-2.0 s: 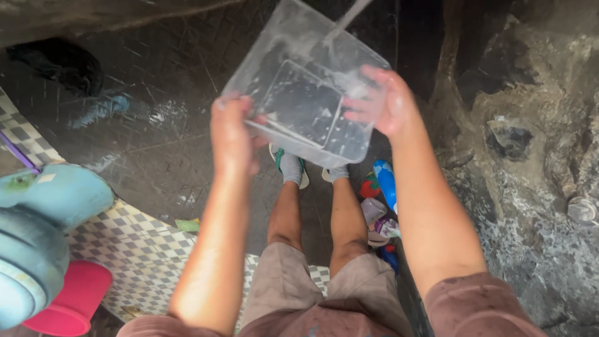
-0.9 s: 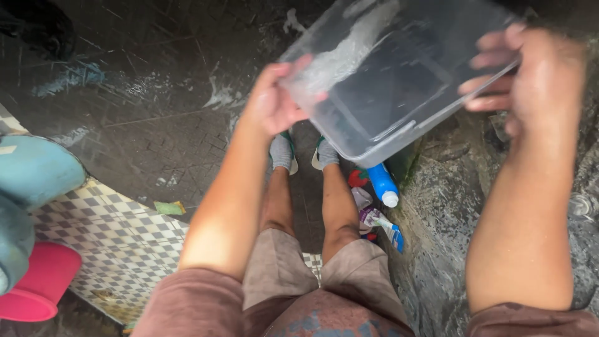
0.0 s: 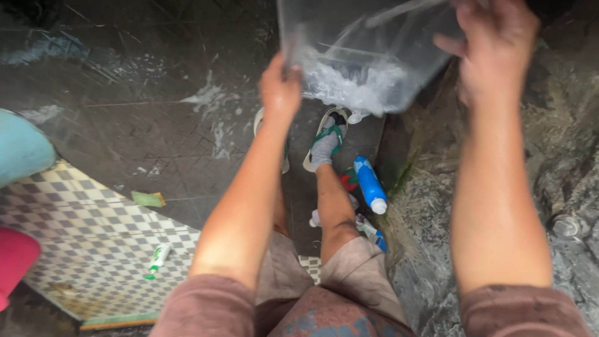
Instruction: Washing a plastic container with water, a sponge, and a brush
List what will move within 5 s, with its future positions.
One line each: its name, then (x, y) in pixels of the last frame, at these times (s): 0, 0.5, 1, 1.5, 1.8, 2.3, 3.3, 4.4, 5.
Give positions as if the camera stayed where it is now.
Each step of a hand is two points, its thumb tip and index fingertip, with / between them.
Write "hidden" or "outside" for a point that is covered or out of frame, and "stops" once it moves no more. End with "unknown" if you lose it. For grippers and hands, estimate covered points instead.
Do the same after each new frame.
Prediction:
clear plastic container: (370, 47) (408, 97) (322, 68) (418, 46) (429, 64) (333, 60) (338, 65) (313, 52) (415, 56)
left hand: (293, 73)/(292, 40) (329, 67)/(354, 86) (298, 134)/(245, 50) (329, 66)/(332, 43) (321, 90)/(344, 66) (285, 149)/(248, 51) (381, 103)/(400, 44) (269, 113)/(219, 31) (336, 63)/(344, 59)
right hand: (462, 9)/(466, 5) (509, 37)/(478, 35) (382, 25)/(370, 17) (480, 53)/(489, 14) (528, 54)/(516, 55) (397, 26)/(376, 6) (401, 106)/(415, 56) (392, 11)/(367, 9) (465, 54)/outside

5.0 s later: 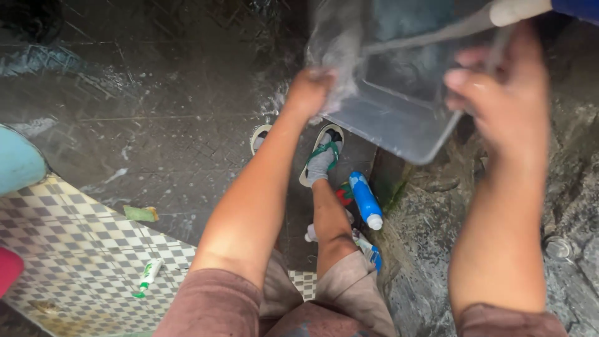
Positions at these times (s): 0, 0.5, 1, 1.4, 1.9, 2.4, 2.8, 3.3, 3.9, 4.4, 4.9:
clear plastic container: (407, 73) (372, 107) (327, 67) (387, 64) (350, 99) (340, 51) (367, 51) (373, 53) (360, 61) (401, 70) (396, 66)
left hand: (331, 78)/(338, 74) (296, 71)/(307, 131) (275, 139)/(232, 64) (305, 59)/(310, 46) (306, 99)/(298, 93) (286, 97)/(235, 47) (384, 51)/(391, 43) (291, 47)/(324, 58) (301, 51)/(298, 73) (351, 15)/outside (345, 17)/outside
right hand: (454, 73)/(498, 17) (441, 73)/(417, 84) (388, 34)/(389, 31) (449, 71)/(459, 32) (409, 87)/(387, 93) (408, 69)/(406, 19) (382, 115)/(425, 56) (444, 70)/(448, 57) (426, 71)/(404, 93) (444, 116)/(432, 108) (443, 95)/(437, 109)

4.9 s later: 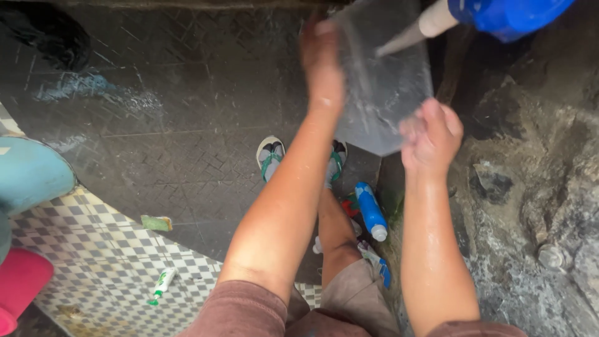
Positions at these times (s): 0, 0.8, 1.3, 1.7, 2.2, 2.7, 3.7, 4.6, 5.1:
clear plastic container: (379, 75) (341, 99) (290, 98) (333, 108) (354, 71) (344, 94) (147, 69) outside outside
left hand: (322, 31)/(318, 8) (308, 105)/(273, 53) (224, 93)/(193, 67) (268, 118)/(244, 72) (303, 82)/(293, 47) (307, 111)/(294, 109) (164, 224)/(65, 211) outside outside
right hand: (429, 101)/(425, 116) (359, 162)/(336, 143) (370, 69)/(325, 64) (422, 101)/(377, 83) (415, 53)/(420, 36) (453, 61)/(458, 51) (227, 77)/(224, 91) outside outside

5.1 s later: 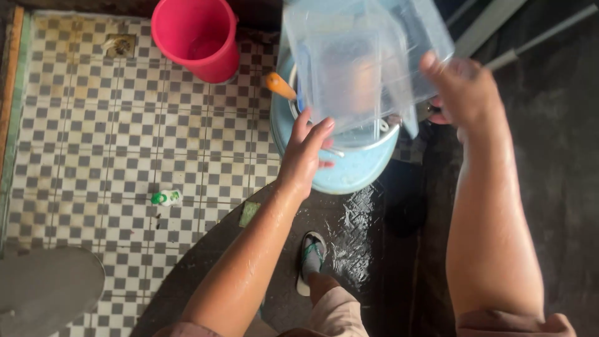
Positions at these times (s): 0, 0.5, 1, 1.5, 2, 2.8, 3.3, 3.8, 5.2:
clear plastic container: (367, 58) (336, 59) (351, 65) (366, 78) (369, 84) (377, 84) (389, 91) (377, 97) (373, 102)
left hand: (326, 120)/(307, 108) (312, 122)/(305, 115) (317, 138)/(283, 115) (312, 137)/(305, 136) (291, 126)/(285, 105) (306, 120)/(290, 101) (310, 127)/(307, 107) (295, 134)/(284, 110) (266, 193)/(265, 192)
right hand: (423, 55)/(434, 75) (392, 37)/outside (390, 51)/(411, 8) (396, 111)/(424, 39) (395, 126)/(435, 38) (402, 98)/(404, 57) (419, 109)/(425, 86) (447, 123)/(441, 115) (399, 223)/(395, 185)

